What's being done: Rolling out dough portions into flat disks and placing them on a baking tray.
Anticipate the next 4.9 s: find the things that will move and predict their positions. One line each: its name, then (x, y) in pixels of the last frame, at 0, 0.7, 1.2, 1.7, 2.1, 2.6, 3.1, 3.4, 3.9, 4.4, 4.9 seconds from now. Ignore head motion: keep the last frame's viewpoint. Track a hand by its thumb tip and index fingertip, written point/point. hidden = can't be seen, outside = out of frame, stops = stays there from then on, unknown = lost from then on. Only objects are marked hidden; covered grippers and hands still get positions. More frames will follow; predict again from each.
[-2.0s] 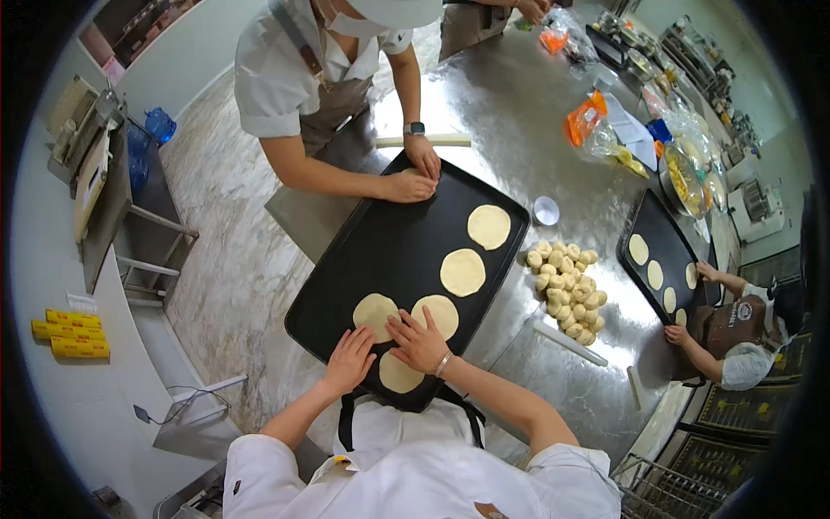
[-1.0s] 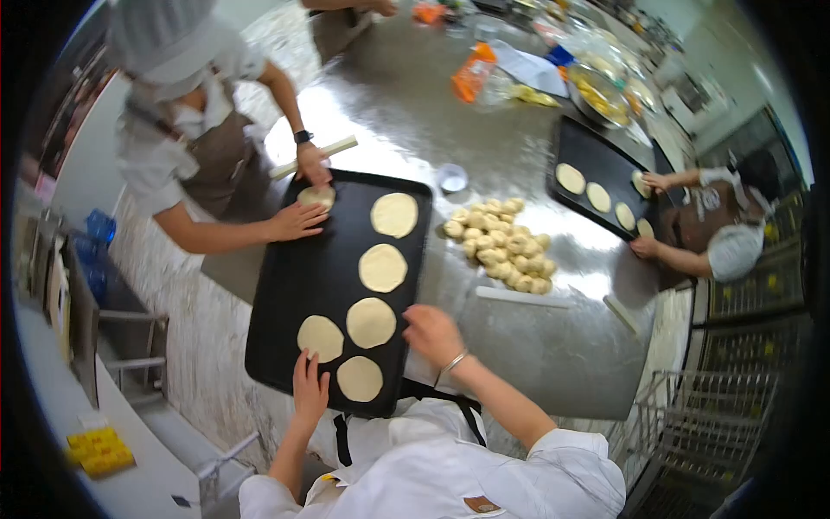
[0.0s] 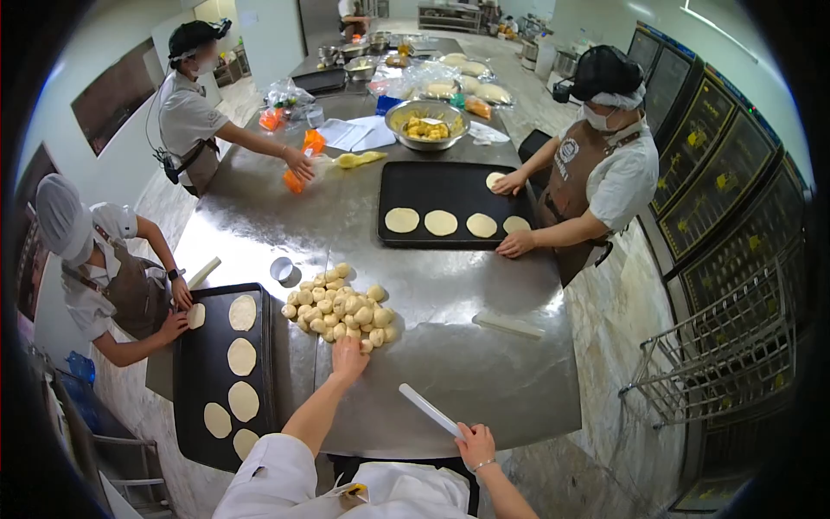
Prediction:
white rolling pin: (438, 415) (446, 410) (410, 409) (391, 401) (389, 403) (396, 444) (445, 454) (464, 421) (389, 426) (387, 398) (389, 408)
piece of pale dough: (349, 341) (374, 388) (394, 420) (394, 420) (394, 420) (394, 420) (388, 431) (393, 436) (385, 414) stops
left hand: (361, 353)/(358, 345) (416, 424)/(407, 402) (368, 417)/(353, 398) (370, 377)/(356, 359) (371, 381)/(357, 360) (377, 447)/(367, 425) (390, 421)/(390, 416) (387, 434)/(387, 431) (370, 418)/(360, 399) (361, 389)/(349, 368) (356, 395)/(341, 371)
right hand: (456, 440)/(459, 425) (459, 436)/(466, 421) (439, 431)/(440, 417) (407, 387)/(411, 369) (407, 416)/(404, 397) (412, 447)/(414, 427) (470, 467)/(472, 455) (485, 445)/(491, 432) (413, 420)/(416, 400) (400, 398)/(400, 382) (399, 385)/(403, 369)

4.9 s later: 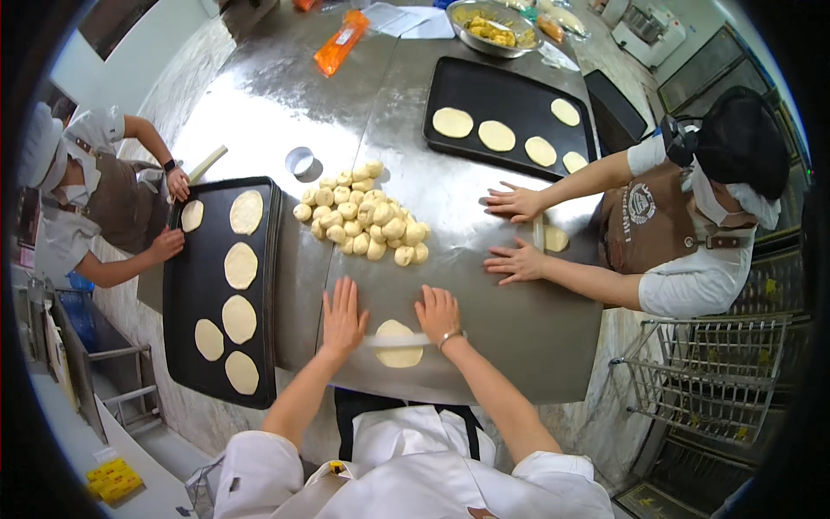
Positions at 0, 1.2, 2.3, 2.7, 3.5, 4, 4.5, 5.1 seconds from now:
white rolling pin: (399, 340) (397, 312) (391, 339) (390, 300) (382, 274) stops
piece of pale dough: (397, 344) (397, 344) (397, 344) (397, 344) (398, 363) (274, 340) (196, 365) (194, 357)
left hand: (365, 319)/(352, 290) (362, 287)/(345, 266) (364, 330)/(351, 307) (339, 291)/(332, 279) (377, 363)/(371, 360) (264, 353)/(260, 347) (194, 371)/(188, 371) (194, 360)/(182, 358)
right hand: (414, 313)/(421, 295) (417, 284)/(425, 264) (417, 317)/(420, 295) (412, 290)/(415, 283) (416, 342)/(414, 338) (293, 340)/(291, 325) (201, 359)/(202, 349) (198, 345)/(200, 337)

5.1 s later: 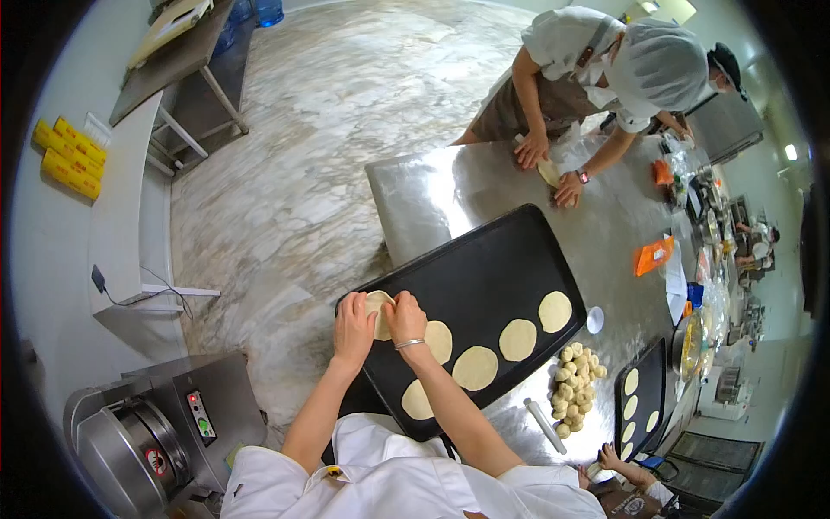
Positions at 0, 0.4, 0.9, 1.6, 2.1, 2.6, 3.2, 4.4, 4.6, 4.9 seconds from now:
white rolling pin: (546, 427) (546, 427) (546, 427) (546, 427) (546, 427) (546, 427) (546, 427) (501, 457) (497, 480) (504, 493)
piece of pale dough: hidden hidden hidden hidden hidden hidden hidden (543, 361) (550, 360) (542, 399)
left hand: (374, 315)/(366, 299) (367, 339)/(370, 328) (370, 343)/(368, 336) (361, 341)/(361, 328) (358, 329)/(361, 307) (355, 338)/(358, 320) (385, 330)/(390, 303) (552, 370)/(536, 355) (560, 367)/(540, 354) (541, 410)/(544, 396)
right hand: (386, 303)/(397, 301) (399, 314)/(405, 307) (379, 343)/(377, 331) (394, 338)/(391, 314) (389, 318)/(383, 295) (398, 340)/(394, 317) (457, 354)/(464, 338) (494, 466)/(506, 458) (485, 487)/(498, 481) (496, 498)/(503, 491)

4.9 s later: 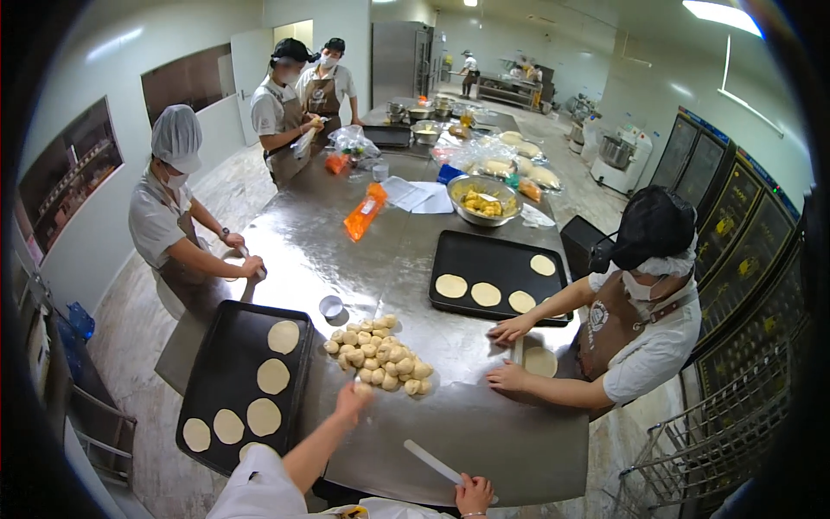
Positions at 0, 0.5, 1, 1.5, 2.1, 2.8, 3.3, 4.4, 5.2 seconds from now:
white rolling pin: (449, 474) (447, 466) (447, 465) (446, 465) (447, 463) (447, 464) (447, 464) (446, 461) (431, 438)
piece of pale dough: (362, 389) (381, 477) (383, 475) (379, 467) (382, 466) (382, 464) (386, 469) (390, 462) (409, 470)
left hand: (373, 396)/(365, 386) (382, 462)/(389, 471) (388, 460)/(384, 466) (388, 459)/(376, 460) (386, 462)/(384, 461) (387, 463)/(380, 458) (389, 464)/(378, 459) (388, 457)/(386, 457) (387, 456)/(404, 463)
right hand: (456, 481)/(460, 470) (456, 479)/(462, 472) (455, 477)/(461, 471) (454, 476)/(463, 466) (454, 475)/(463, 465) (454, 478)/(463, 468) (455, 476)/(463, 469) (455, 471)/(463, 465) (410, 468)/(421, 465)

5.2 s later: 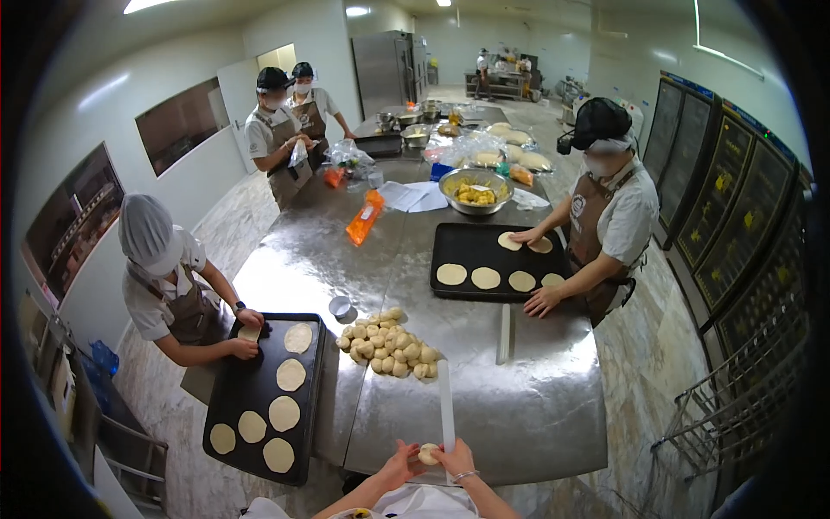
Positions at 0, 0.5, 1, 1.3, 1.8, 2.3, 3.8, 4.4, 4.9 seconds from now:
white rolling pin: (447, 418) (440, 427) (448, 421) (443, 421) (447, 426) (435, 424) (483, 429) stops
piece of pale dough: (429, 454) (422, 456) (428, 457) (425, 453) (427, 465) (416, 461) (406, 444) stops
left hand: (407, 440)/(425, 448) (420, 438)/(416, 448) (409, 442)/(424, 450) (413, 448)/(422, 450) (423, 456)/(426, 458) (409, 457)/(417, 462) (421, 467)/(412, 442) (415, 470)/(411, 446) (415, 475)/(410, 449)
right hand: (430, 451)/(441, 449) (420, 453)/(434, 453) (430, 452)/(445, 448) (427, 451)/(443, 448) (427, 455)/(437, 452) (420, 451)/(435, 448) (472, 445)/(478, 448) stops

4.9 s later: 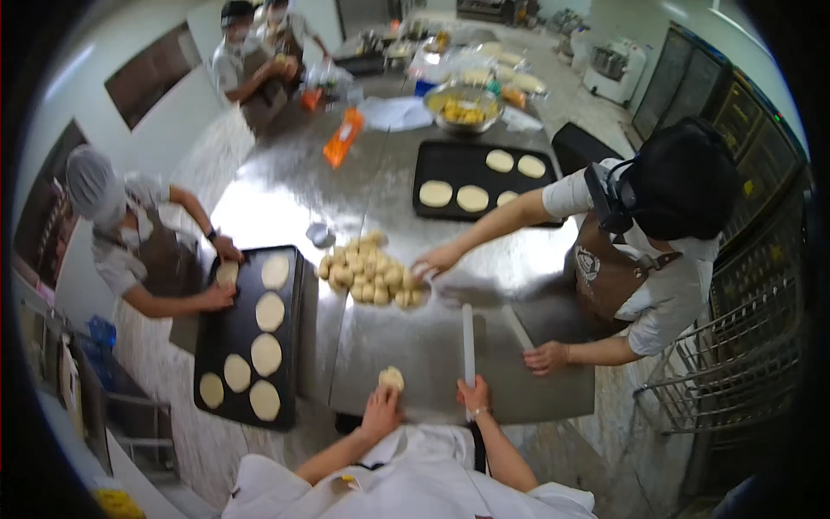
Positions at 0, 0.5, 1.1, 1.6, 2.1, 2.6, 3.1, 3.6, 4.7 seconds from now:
white rolling pin: (469, 358) (404, 385) (397, 364) (397, 375) (401, 410) (435, 420) (463, 397) (404, 378) (396, 374)
left hand: (400, 413)/(394, 386) (378, 405)/(370, 386) (374, 354)/(361, 335) (373, 362)/(361, 338) (379, 416)/(372, 394) (387, 361)/(383, 349) (394, 386)/(387, 382) (362, 385)/(349, 371) (372, 363)/(361, 340)
right hand: (457, 381)/(464, 386) (430, 399)/(429, 382) (408, 360)/(408, 340) (409, 371)/(413, 358) (420, 414)/(420, 394) (460, 430)/(460, 417) (484, 421)/(492, 408) (429, 386)/(428, 372) (408, 362)/(412, 346)

